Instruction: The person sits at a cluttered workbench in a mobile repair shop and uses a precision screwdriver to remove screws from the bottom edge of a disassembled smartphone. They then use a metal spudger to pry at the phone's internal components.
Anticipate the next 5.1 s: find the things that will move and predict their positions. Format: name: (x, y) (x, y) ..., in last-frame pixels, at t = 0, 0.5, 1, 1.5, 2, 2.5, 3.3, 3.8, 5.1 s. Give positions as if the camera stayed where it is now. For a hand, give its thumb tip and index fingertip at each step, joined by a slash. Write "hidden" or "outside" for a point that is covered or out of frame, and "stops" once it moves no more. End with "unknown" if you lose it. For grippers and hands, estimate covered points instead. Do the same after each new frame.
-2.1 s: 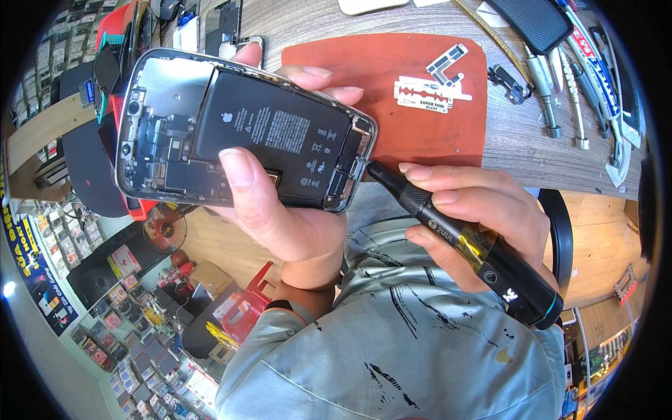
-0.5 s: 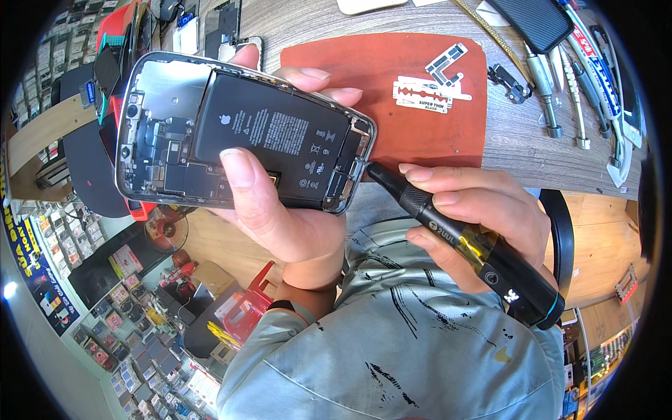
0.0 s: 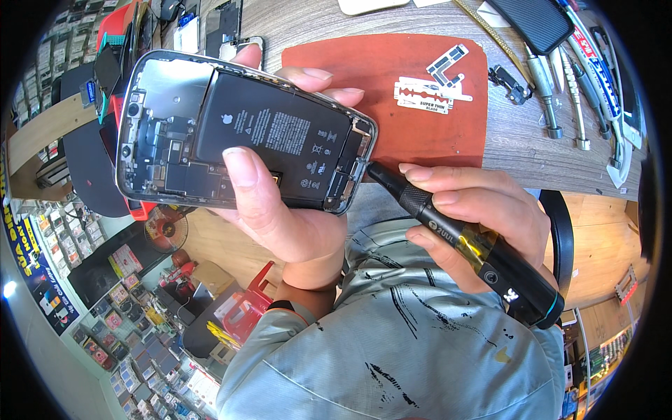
black electric precision screwdriver pen: (472, 246) (473, 246) (471, 247) (470, 248) (468, 248) (465, 249) (456, 258) (455, 259) hidden

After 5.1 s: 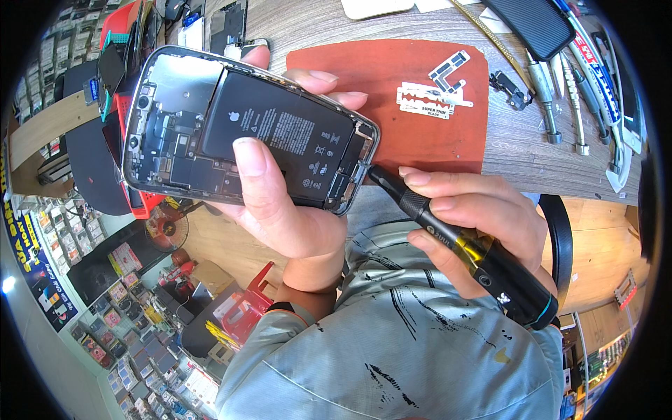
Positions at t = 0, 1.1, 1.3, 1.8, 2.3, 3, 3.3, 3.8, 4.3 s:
opened smartphone with exposed battery: (250, 128) (249, 128) (249, 128) (249, 128) (249, 129) (250, 129) (250, 128) (251, 125) (256, 115)
black electric precision screwdriver pen: hidden (459, 253) (460, 252) (460, 251) (459, 253) (464, 249) (476, 245) (488, 239) (497, 224)
left hand: (219, 146)/(239, 62) (221, 145)/(241, 62) (220, 144)/(242, 63) (222, 141)/(240, 65) (221, 144)/(239, 66) (224, 143)/(241, 62) (215, 145)/(238, 64) (198, 150)/(234, 64) (180, 137)/(225, 49)

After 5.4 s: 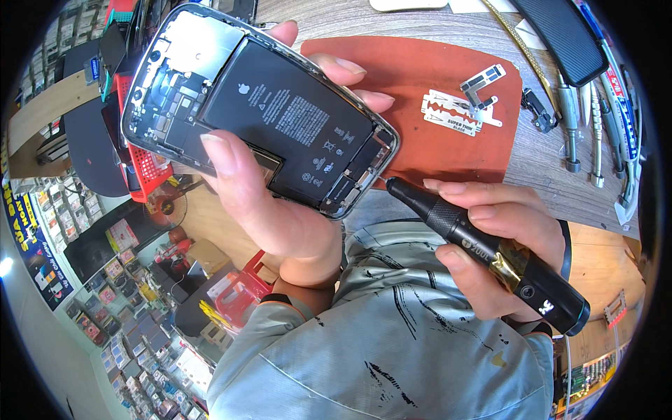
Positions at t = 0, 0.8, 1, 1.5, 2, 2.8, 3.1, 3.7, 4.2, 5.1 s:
black electric precision screwdriver pen: (495, 254) (492, 251) (493, 250) (496, 247) (499, 242) (501, 237) stops
left hand: (185, 142)/(270, 33) (188, 150)/(263, 35) (188, 154)/(265, 34) (186, 157)/(256, 34) (192, 155)/(263, 34) (184, 160)/(255, 38) (184, 159)/(265, 36) (180, 154)/(267, 40) (182, 152)/(267, 38) (188, 150)/(272, 40)
right hand: (445, 254)/(475, 210) (441, 248)/(468, 208) (440, 248)/(466, 208) (438, 247)/(467, 203) (439, 241)/(465, 195) (443, 240)/(469, 192) (442, 237)/(469, 192) (443, 234)/(471, 188) (441, 235)/(469, 190) (442, 237)/(467, 192)

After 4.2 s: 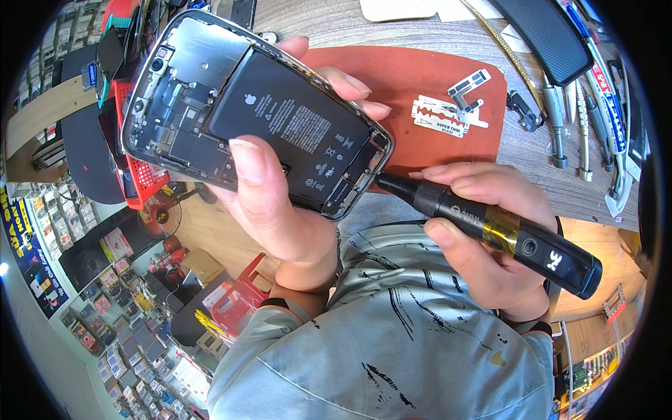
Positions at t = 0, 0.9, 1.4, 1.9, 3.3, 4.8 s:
black electric precision screwdriver pen: (494, 228) (493, 230) (493, 230) (499, 225) (491, 236) (483, 247)
left hand: (187, 155)/(266, 48) (193, 153)/(271, 50) (190, 158)/(273, 48) (192, 151)/(276, 50) (186, 150)/(274, 50) (206, 153)/(278, 51)
right hand: (434, 233)/(458, 189) (435, 235)/(456, 190) (435, 235)/(456, 190) (443, 230)/(466, 185) (434, 234)/(457, 193) (433, 245)/(455, 205)

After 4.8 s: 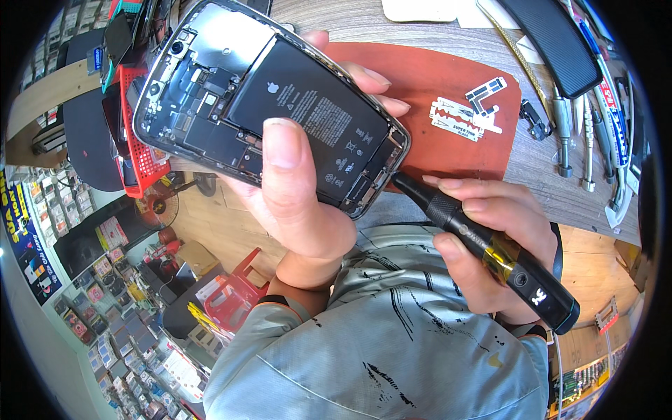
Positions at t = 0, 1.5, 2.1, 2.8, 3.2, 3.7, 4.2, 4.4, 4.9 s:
left hand: (223, 137)/(299, 42) (229, 136)/(289, 48) (208, 142)/(303, 39) (214, 129)/(292, 40) (211, 136)/(295, 38) (215, 140)/(297, 40) (215, 134)/(299, 39) stops
right hand: (442, 245)/(468, 206) (439, 247)/(467, 209) (455, 248)/(484, 213) (434, 247)/(471, 208) (433, 246)/(469, 205) (442, 245)/(470, 209) (442, 243)/(466, 202) stops

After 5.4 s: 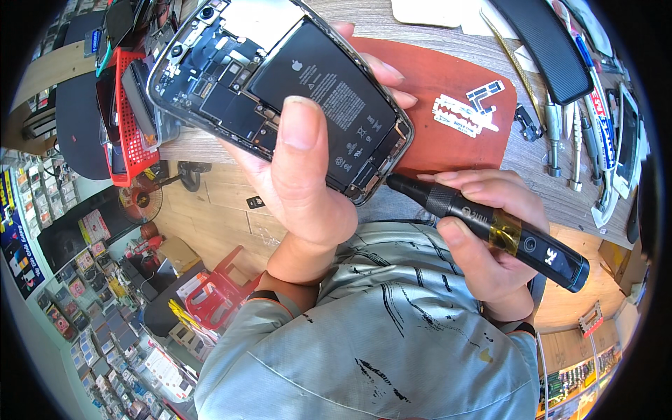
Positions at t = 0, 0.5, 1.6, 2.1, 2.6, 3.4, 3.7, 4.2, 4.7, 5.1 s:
right hand: (442, 229)/(466, 191) (442, 227)/(468, 188) (439, 224)/(469, 184) stops

